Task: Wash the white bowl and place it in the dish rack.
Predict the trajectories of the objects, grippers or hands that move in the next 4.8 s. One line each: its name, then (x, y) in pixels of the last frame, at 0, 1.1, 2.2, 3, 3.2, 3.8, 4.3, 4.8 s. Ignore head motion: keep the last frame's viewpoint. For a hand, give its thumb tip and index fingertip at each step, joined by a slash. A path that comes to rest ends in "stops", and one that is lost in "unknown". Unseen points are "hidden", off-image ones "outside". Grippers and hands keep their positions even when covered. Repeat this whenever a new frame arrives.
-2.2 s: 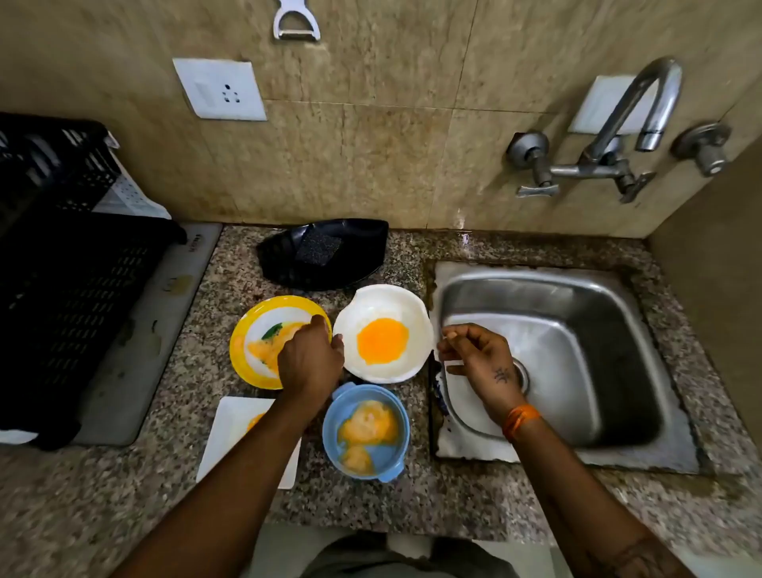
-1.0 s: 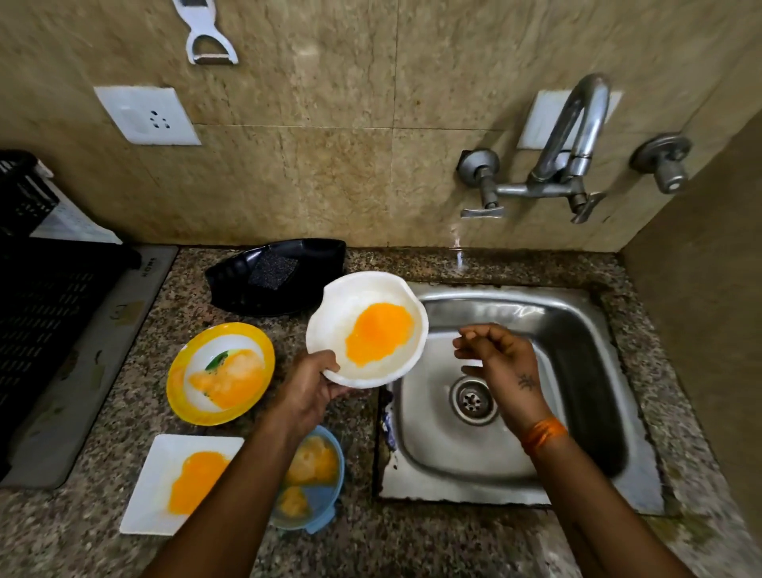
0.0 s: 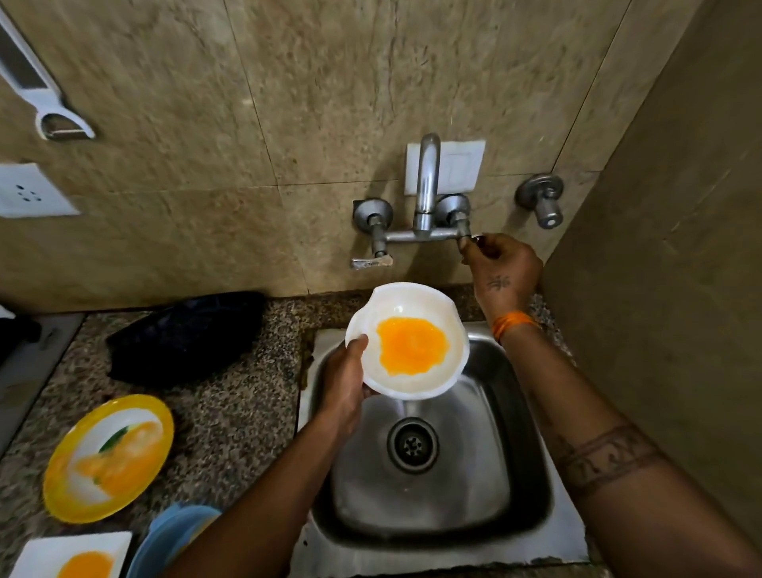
white scalloped bowl: (408, 341) (413, 333) (396, 328) (401, 317) (395, 334) (391, 328) (393, 351) (389, 386)
left hand: (366, 338)/(372, 333) (370, 321)/(379, 325) (360, 316)/(364, 307) (362, 300)/(356, 294) (356, 302)/(359, 301) (352, 322)/(365, 326) (353, 326)/(373, 331) (343, 337)/(366, 350)
right hand: (463, 237)/(467, 246) (365, 405)/(375, 340) (413, 384)/(410, 346) (409, 385)/(405, 341) (442, 381)/(409, 352) (456, 357)/(423, 339) (447, 374)/(419, 356) (404, 428)/(400, 404)

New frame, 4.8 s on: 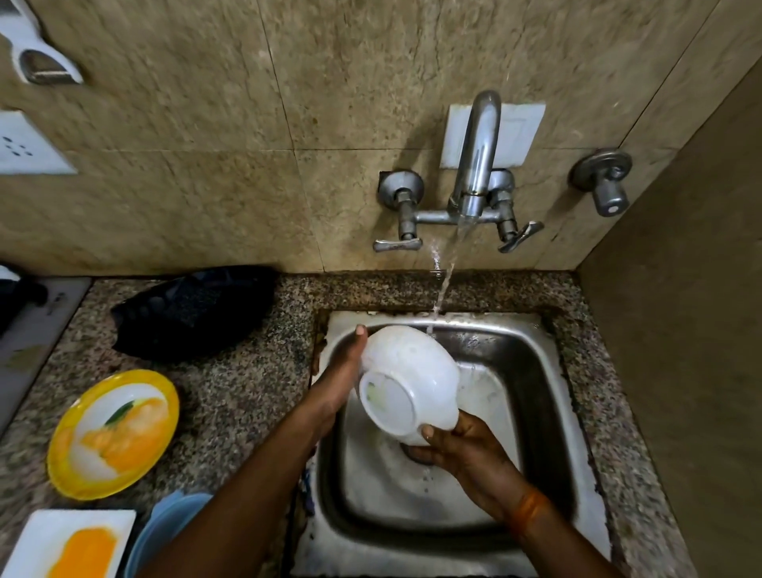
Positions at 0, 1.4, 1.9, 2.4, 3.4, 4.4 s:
white scalloped bowl: (408, 384) (454, 322) (467, 322) (458, 355) (444, 324) (456, 355)
left hand: (361, 326)/(385, 341) (407, 300)/(422, 309) (415, 301)/(436, 311) (421, 302)/(448, 319) (486, 322)/(454, 279) (433, 419)/(443, 371)
right hand: (422, 430)/(419, 402) (399, 373)/(405, 320) (425, 353)/(430, 299) (450, 320)/(468, 277) (480, 300)/(473, 304) (492, 360)/(493, 350)

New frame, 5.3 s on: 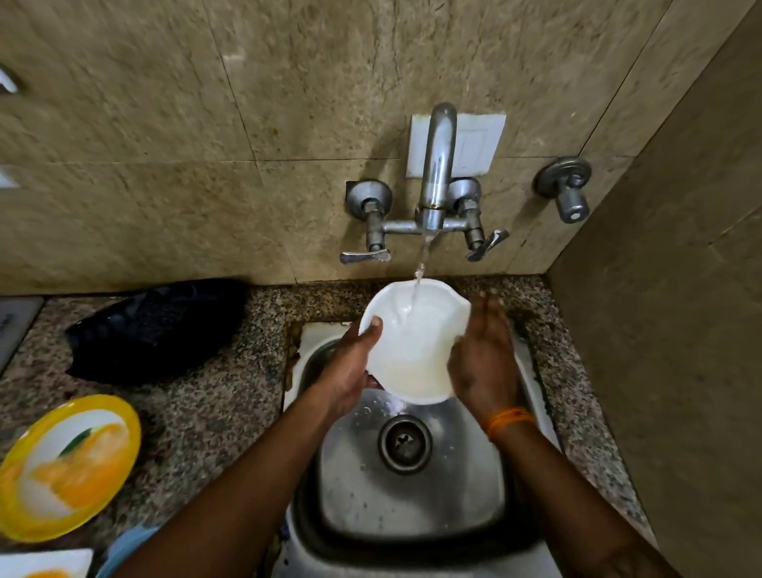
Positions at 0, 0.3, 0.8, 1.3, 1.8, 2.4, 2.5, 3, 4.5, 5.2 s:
white scalloped bowl: (418, 341) (417, 325) (401, 323) (383, 367) (408, 376) (396, 347) (383, 355) (407, 330) (379, 322) (379, 315)
left hand: (377, 318)/(382, 315) (372, 321)/(376, 311) (357, 315)/(361, 309) (335, 334)/(357, 339) (387, 373)/(398, 359) (374, 344)/(383, 334) (370, 337)/(379, 331) (436, 302)/(431, 290) (347, 321)/(358, 311) (346, 326)/(371, 320)
right hand: (454, 345)/(471, 307) (378, 361)/(391, 321) (404, 390)/(400, 340) (398, 385)/(401, 360) (435, 335)/(438, 321) (367, 342)/(377, 300) (368, 345)/(373, 300) (461, 310)/(432, 321) (409, 332)/(436, 297) (358, 370)/(355, 322)

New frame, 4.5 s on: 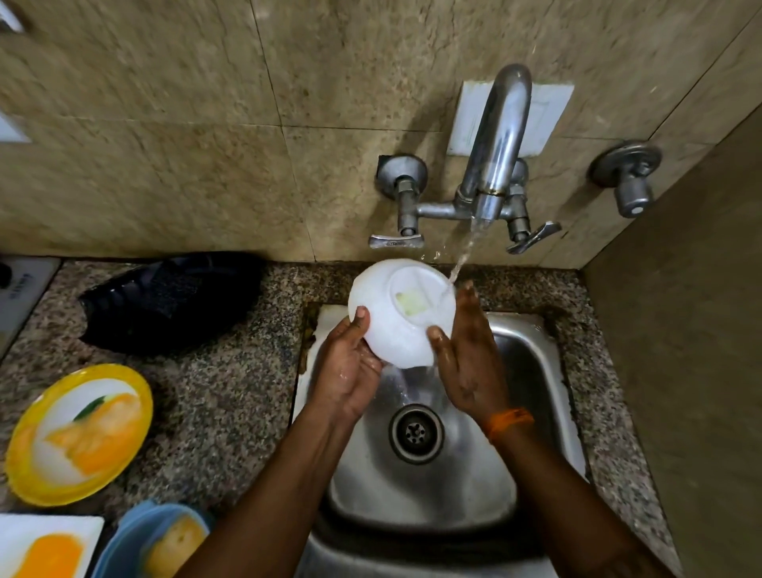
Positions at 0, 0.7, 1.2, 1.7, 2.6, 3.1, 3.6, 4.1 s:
white scalloped bowl: (404, 312) (404, 304) (422, 346) (431, 363) (460, 319) (443, 322) (415, 354) (424, 361)
left hand: (370, 309)/(381, 298) (368, 315)/(395, 309) (369, 313)/(373, 310) (387, 345)/(375, 322) (409, 282)/(415, 283) (402, 303)/(400, 290) (365, 379)/(412, 323) (360, 391)/(406, 334)
right hand: (436, 326)/(466, 289) (380, 364)/(380, 312) (475, 330)/(472, 321) (488, 352)/(488, 375) (409, 373)/(404, 329) (408, 384)/(400, 341) (544, 271)/(562, 242) (533, 294)/(539, 252)

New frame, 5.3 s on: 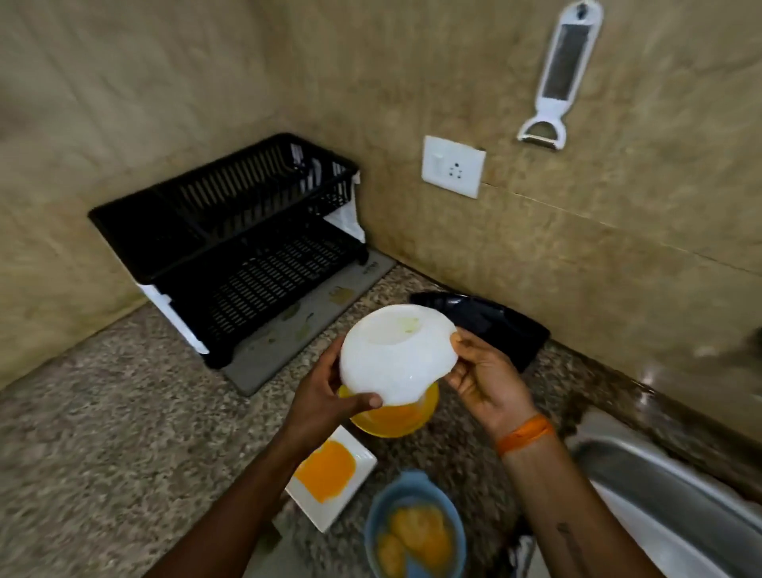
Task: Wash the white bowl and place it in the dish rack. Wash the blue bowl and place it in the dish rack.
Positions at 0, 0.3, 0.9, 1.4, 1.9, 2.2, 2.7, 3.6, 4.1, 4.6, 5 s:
white scalloped bowl: (398, 353) (318, 286) (314, 259) (315, 259) (308, 256) (308, 256) (308, 256) (308, 256) hidden hidden hidden
blue plastic bowl: (414, 528) (414, 528) (414, 528) (414, 528) (414, 528) (414, 528) (413, 539) (588, 506) outside outside outside
left hand: (377, 394)/(353, 330) (312, 314)/(277, 276) (306, 264)/(290, 260) (308, 258)/(288, 259) (335, 295)/(332, 281) (371, 386)/(373, 390) (377, 527)/(357, 544) (555, 526)/(556, 511) (743, 502)/(737, 499) (759, 495)/(746, 495) outside
right hand: (441, 336)/(436, 329) (359, 276)/(357, 273) (342, 248)/(342, 247) (336, 249)/(336, 252) (381, 294)/(374, 296) (441, 388)/(430, 387) (497, 520)/(485, 522) outside/(714, 567) outside outside (734, 564)/outside

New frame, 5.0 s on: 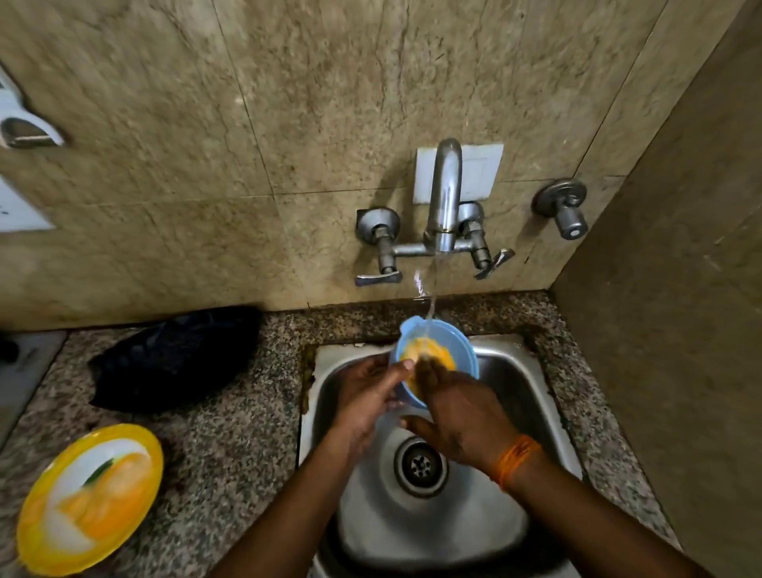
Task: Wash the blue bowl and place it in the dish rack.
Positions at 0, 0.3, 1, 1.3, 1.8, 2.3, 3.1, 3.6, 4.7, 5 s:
blue plastic bowl: (435, 359) (427, 353) (421, 331) (416, 342) (408, 349) (410, 338) (410, 358) (405, 366) (411, 414) (429, 360)
left hand: (411, 365)/(410, 363) (402, 353)/(395, 347) (407, 343)/(397, 325) (396, 331)/(389, 326) (386, 319)/(387, 322) (390, 321)/(386, 314) (389, 352)/(388, 342) (393, 349)/(394, 341) (386, 369)/(386, 387) (402, 329)/(408, 340)
right hand: (401, 412)/(420, 352) (394, 426)/(389, 377) (420, 389)/(411, 359) (443, 378)/(417, 359) (429, 386)/(409, 368) (442, 376)/(421, 355) (417, 404)/(420, 393) (408, 407)/(412, 392) (436, 395)/(422, 396) (415, 397)/(409, 383)

